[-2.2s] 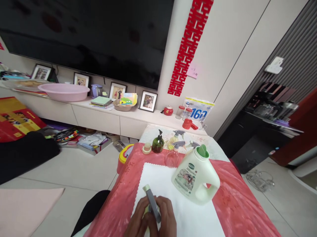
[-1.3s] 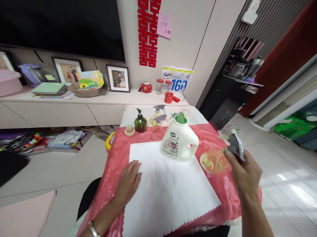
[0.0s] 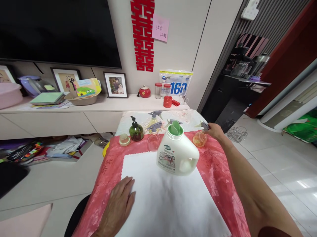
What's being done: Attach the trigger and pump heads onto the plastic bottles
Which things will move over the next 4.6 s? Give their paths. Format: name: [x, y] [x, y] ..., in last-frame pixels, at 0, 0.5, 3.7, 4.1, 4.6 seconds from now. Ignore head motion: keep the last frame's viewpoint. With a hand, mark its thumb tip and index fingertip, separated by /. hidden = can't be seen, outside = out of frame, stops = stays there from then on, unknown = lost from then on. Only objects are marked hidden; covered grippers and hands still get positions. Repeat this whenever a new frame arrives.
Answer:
pink clear plastic bottle: [154, 142] [154, 142] [138, 204] [137, 199] [138, 200]
grey trigger head with peach nozzle: [156, 126] [156, 126] [139, 188] [141, 188] [136, 192]
left hand: [134, 193]/[135, 181] [133, 193]/[134, 182] [139, 200]/[140, 193] [140, 197]/[142, 192] unknown
right hand: [202, 130]/[206, 130] [203, 128]/[205, 125] [132, 203]/[130, 193] [130, 209]/[127, 199] [132, 206]/[128, 198]

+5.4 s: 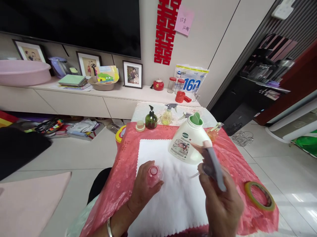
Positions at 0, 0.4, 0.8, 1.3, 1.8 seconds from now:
pink clear plastic bottle: [154, 176] [151, 176] [151, 163] stops
grey trigger head with peach nozzle: [212, 165] [172, 167] [169, 170] stops
left hand: [160, 178]/[153, 163] [158, 178]/[151, 162] [157, 165]/[151, 152] [158, 167]/[150, 153] [159, 168]/[152, 154]
right hand: [201, 173]/[205, 162] [176, 174]/[173, 169] [179, 173]/[178, 169] [203, 152]/[206, 147] [200, 147]/[202, 149]

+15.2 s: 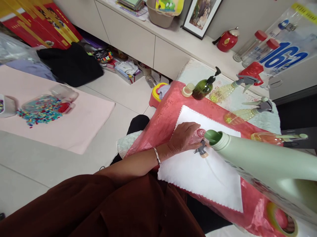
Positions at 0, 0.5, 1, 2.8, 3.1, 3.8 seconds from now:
grey trigger head with peach nozzle: [202, 149] [202, 149] [202, 149] hidden hidden [221, 130]

